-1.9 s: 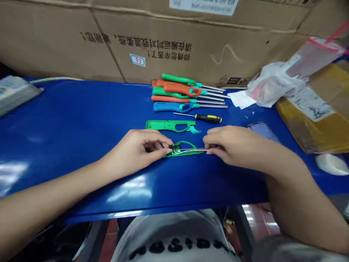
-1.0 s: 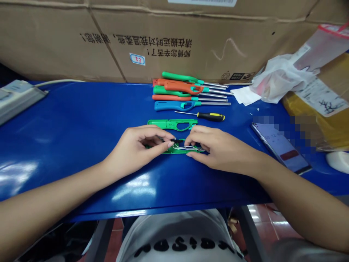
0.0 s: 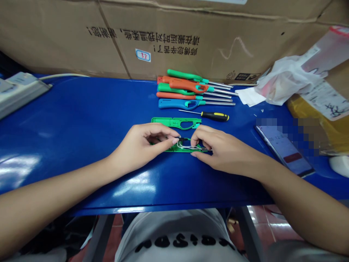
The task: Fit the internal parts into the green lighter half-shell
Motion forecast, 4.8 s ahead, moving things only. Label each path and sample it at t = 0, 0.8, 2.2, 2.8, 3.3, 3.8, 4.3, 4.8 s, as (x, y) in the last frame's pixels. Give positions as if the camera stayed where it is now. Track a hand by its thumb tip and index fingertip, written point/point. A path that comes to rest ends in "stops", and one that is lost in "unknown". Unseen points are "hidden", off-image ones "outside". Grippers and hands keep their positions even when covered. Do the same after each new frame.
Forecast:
left hand: (179, 142)/(179, 137) (179, 143)/(180, 140) (179, 154)/(193, 136) (179, 149)/(187, 141) (179, 149)/(187, 142) (182, 151)/(186, 141) (183, 148)/(185, 138) (184, 148)/(185, 138)
right hand: (195, 153)/(195, 149) (199, 149)/(195, 152) (201, 148)/(197, 149) (200, 147)/(201, 149) (201, 146)/(197, 148) (199, 148)/(199, 150) (198, 149)/(197, 148) (198, 153)/(197, 157)

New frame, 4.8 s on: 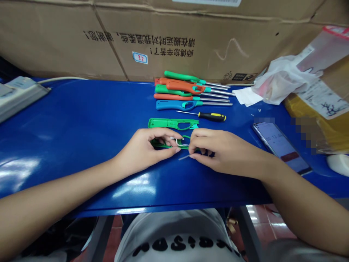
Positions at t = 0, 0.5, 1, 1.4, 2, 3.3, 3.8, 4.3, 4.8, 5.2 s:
green lighter half-shell with metal nozzle: (182, 145) (182, 145) (183, 147) (183, 148) (183, 148) (179, 150) (176, 150) stops
teal plastic trigger: (194, 127) (194, 127) (194, 127) (194, 127) (196, 129) (187, 146) (182, 146) stops
left hand: (181, 149)/(182, 139) (179, 146)/(184, 143) (174, 150)/(182, 142) (176, 150)/(183, 139) (174, 150)/(179, 144) (175, 146)/(179, 142) stops
right hand: (195, 154)/(194, 158) (201, 152)/(198, 151) (206, 149)/(206, 155) (207, 149)/(207, 155) (200, 134)/(202, 132) (192, 152)/(188, 145) (183, 154)/(180, 143) (185, 151)/(179, 145) (185, 149)/(178, 142) (185, 149)/(177, 142)

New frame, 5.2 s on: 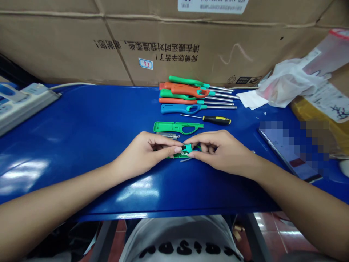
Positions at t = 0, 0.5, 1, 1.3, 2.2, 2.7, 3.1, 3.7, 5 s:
black igniter with white wires: (183, 148) (183, 147) (184, 148) (185, 150) (183, 152) (183, 154) (183, 155) (183, 155) (186, 152)
left hand: (182, 150)/(186, 146) (181, 147)/(182, 144) (179, 157)/(187, 146) (178, 157)/(189, 148) (176, 159)/(185, 151) (177, 161)/(186, 154) (176, 163)/(186, 156) (177, 162)/(184, 156) (179, 162)/(189, 147)
right hand: (191, 153)/(182, 146) (187, 153)/(185, 146) (190, 154)/(189, 149) (191, 155)/(192, 152) (198, 149)/(200, 151) (201, 155)/(201, 161) (202, 155)/(201, 162) (198, 150)/(205, 151) (188, 152)/(195, 152)

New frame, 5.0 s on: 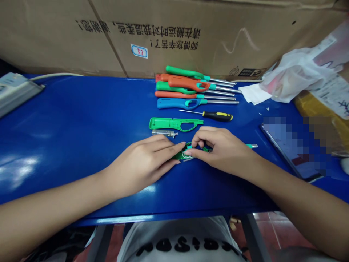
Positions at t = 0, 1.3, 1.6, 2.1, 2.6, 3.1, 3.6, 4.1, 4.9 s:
left hand: (177, 161)/(188, 146) (178, 161)/(187, 156) stops
right hand: (187, 150)/(194, 151) (202, 152)/(203, 152) (198, 157)/(193, 159) (205, 160)/(202, 165) (204, 161)/(193, 157) (193, 151)/(191, 153) (193, 152)/(191, 153) (193, 150)/(191, 151) (202, 149)/(200, 153)

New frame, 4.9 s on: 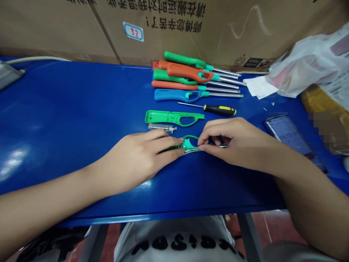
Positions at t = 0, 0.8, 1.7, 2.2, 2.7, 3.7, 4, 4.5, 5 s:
clear gas reservoir with valve: (162, 127) (162, 127) (162, 127) (162, 127) (163, 133) (161, 127) (169, 143) stops
left hand: (172, 159)/(186, 151) (175, 155)/(183, 145) (176, 156)/(184, 151) (177, 157)/(185, 152) (169, 140)/(176, 132) (156, 129)/(158, 127) (166, 148)/(176, 143) stops
right hand: (203, 146)/(201, 150) (196, 147)/(194, 151) (192, 149)/(199, 150) (191, 149)/(200, 149) (190, 147)/(200, 147) (190, 149)/(190, 151) (194, 146)/(192, 150) stops

